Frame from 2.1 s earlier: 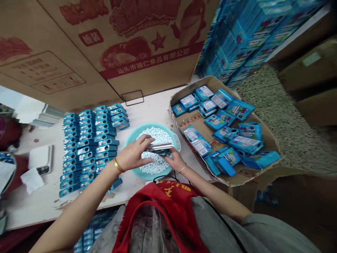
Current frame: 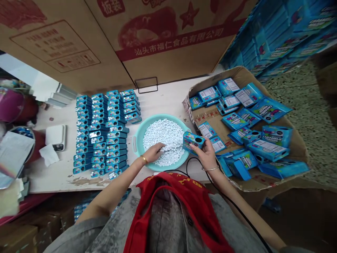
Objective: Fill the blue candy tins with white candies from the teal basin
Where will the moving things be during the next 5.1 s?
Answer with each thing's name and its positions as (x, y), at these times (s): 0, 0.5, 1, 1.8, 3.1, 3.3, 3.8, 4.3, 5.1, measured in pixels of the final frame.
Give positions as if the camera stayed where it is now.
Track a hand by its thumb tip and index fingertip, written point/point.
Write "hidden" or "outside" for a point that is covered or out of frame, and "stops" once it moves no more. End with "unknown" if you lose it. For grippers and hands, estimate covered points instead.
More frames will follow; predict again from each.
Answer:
metal scoop: (168, 148) (167, 144) (157, 128) (168, 147) (170, 148) (169, 149) (166, 139) (163, 137) (164, 144)
blue candy tin: (193, 142) (174, 143) (179, 138) (186, 134) (183, 133) (182, 133) (173, 141) (179, 135) (175, 138)
left hand: (162, 152)/(166, 147) (157, 147)/(162, 146) (148, 134)/(153, 132) (159, 154)/(165, 148) (164, 154)/(171, 150) (162, 155)/(166, 149) (162, 146)/(167, 141) (155, 142)/(160, 139) (155, 148)/(161, 143)
right hand: (191, 145)/(196, 139) (178, 148)/(174, 140) (181, 143)/(181, 136) (184, 140)/(188, 133) (183, 139)/(187, 132) (183, 139)/(186, 132) (177, 145)/(174, 138) (182, 140)/(183, 133) (179, 142)/(177, 135)

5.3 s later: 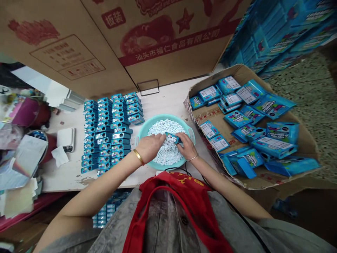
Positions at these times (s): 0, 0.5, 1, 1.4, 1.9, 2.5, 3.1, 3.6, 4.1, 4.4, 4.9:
metal scoop: (166, 138) (168, 135) (136, 114) (134, 117) (153, 150) (169, 144) (167, 141) (157, 130) (169, 144) (169, 144) (170, 138)
blue candy tin: (173, 138) (171, 140) (139, 118) (136, 122) stops
blue candy tin: (209, 129) (209, 129) (209, 129) (206, 122) (200, 132) (193, 143) (175, 140) (178, 137) (188, 132) (187, 133) (174, 140)
left hand: (157, 144)/(165, 138) (163, 143)/(164, 133) (137, 123)/(134, 118) (133, 124)/(130, 119) (145, 154)/(150, 153) (169, 147)/(171, 143) (158, 145)/(161, 145) (150, 136)/(155, 134) (165, 150)/(171, 145) (162, 151)/(167, 144) (163, 145)/(169, 141)
right hand: (179, 143)/(174, 136) (173, 144)/(172, 136) (201, 125)/(210, 116) (202, 128)/(209, 116) (208, 130)/(199, 126) (191, 145)/(194, 139) (180, 146)/(176, 138) (181, 143)/(180, 136) (185, 137)/(191, 131) (185, 139)/(189, 131) (180, 145)/(176, 137)

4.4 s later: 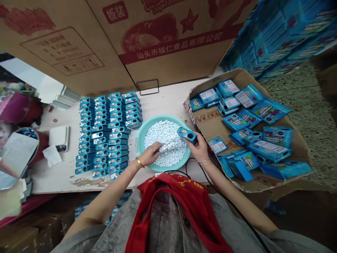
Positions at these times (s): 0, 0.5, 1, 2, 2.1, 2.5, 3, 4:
metal scoop: (168, 146) (170, 140) (159, 132) (168, 143) (168, 140) (164, 131) (168, 148) (173, 140)
blue candy tin: (187, 136) (174, 142) (179, 139) (175, 140) (173, 142) (176, 140) (183, 135) (173, 142)
left hand: (161, 152)/(166, 146) (164, 147)/(169, 143) (153, 138)/(157, 135) (157, 147)/(165, 143) (159, 147)/(169, 141) (155, 139)/(161, 133) (162, 154)/(169, 149) (168, 147)/(172, 141)
right hand: (185, 141)/(189, 133) (180, 147)/(176, 139) (182, 143)/(181, 136) (181, 145)/(177, 138) (179, 147)/(174, 139) (181, 144)/(179, 137) (182, 140)/(186, 133) (178, 146)/(175, 139)

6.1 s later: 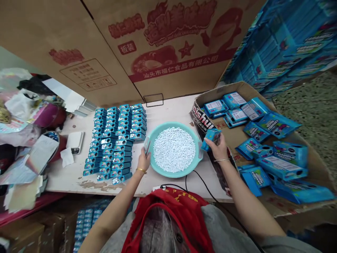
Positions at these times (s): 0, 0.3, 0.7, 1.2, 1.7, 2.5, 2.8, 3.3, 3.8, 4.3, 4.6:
metal scoop: hidden (155, 145) (152, 142) (165, 147) (177, 155) (176, 151) (181, 152) (173, 143) (185, 159) (186, 149) (177, 140)
blue candy tin: (211, 138) (218, 143) (202, 150) (213, 162) (205, 158) (193, 151) (189, 154) (197, 148) (194, 150) (190, 151) (193, 148)
right hand: (205, 141)/(212, 134) (210, 143)/(219, 139) (196, 150)/(204, 143) (206, 167)/(212, 153) unknown

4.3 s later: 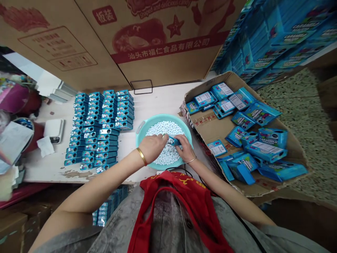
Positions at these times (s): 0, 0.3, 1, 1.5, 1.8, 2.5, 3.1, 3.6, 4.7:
metal scoop: (168, 138) (161, 130) (169, 150) (171, 137) (166, 134) (169, 151) (169, 138) (176, 136) (149, 134)
blue candy tin: (174, 141) (177, 138) (182, 133) (175, 140) (177, 139) (181, 133) (173, 141) (173, 142) (125, 129)
blue candy tin: (217, 148) (217, 148) (217, 148) (217, 148) (217, 148) (217, 148) (217, 148) (217, 148) (216, 133)
left hand: (161, 143)/(166, 139) (153, 136)/(158, 135) (164, 154)/(168, 148) (164, 142)/(168, 141) (156, 139)/(160, 136) (164, 155)/(169, 150) (162, 143)/(169, 138) (168, 146)/(170, 135) (140, 141)/(143, 137)
right hand: (177, 145)/(173, 139) (181, 143)/(178, 137) (183, 139)/(185, 132) (178, 144)/(174, 138) (180, 143)/(177, 137) (182, 139)/(184, 133) (176, 145)/(173, 138) (174, 145)/(174, 137) (227, 132)/(214, 126)

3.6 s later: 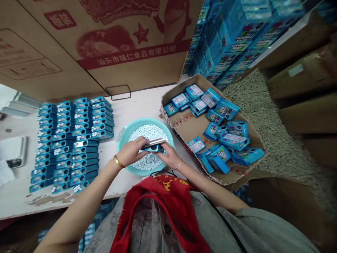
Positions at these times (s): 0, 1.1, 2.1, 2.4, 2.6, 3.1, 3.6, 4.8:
metal scoop: (155, 142) (130, 143) (147, 151) (146, 148) (148, 146) (146, 139) (152, 156) (142, 157)
blue candy tin: (154, 148) (102, 142) stops
blue candy tin: (196, 145) (190, 135) (168, 143) (155, 145) (155, 147) (160, 139) (163, 137) (158, 139)
left hand: (148, 153)/(149, 142) (120, 151)/(124, 146) (140, 156)/(143, 150) (136, 154)/(142, 149) (138, 153)/(145, 147) (139, 147)/(144, 143) (146, 162)/(151, 156) (137, 163)/(142, 161)
right hand: (154, 152)/(153, 143) (198, 133)/(188, 127) (167, 147)/(169, 140) (158, 150)/(155, 143) (157, 151)/(153, 144) (161, 144)/(162, 137) (164, 142)/(166, 134) (160, 144)/(161, 138)

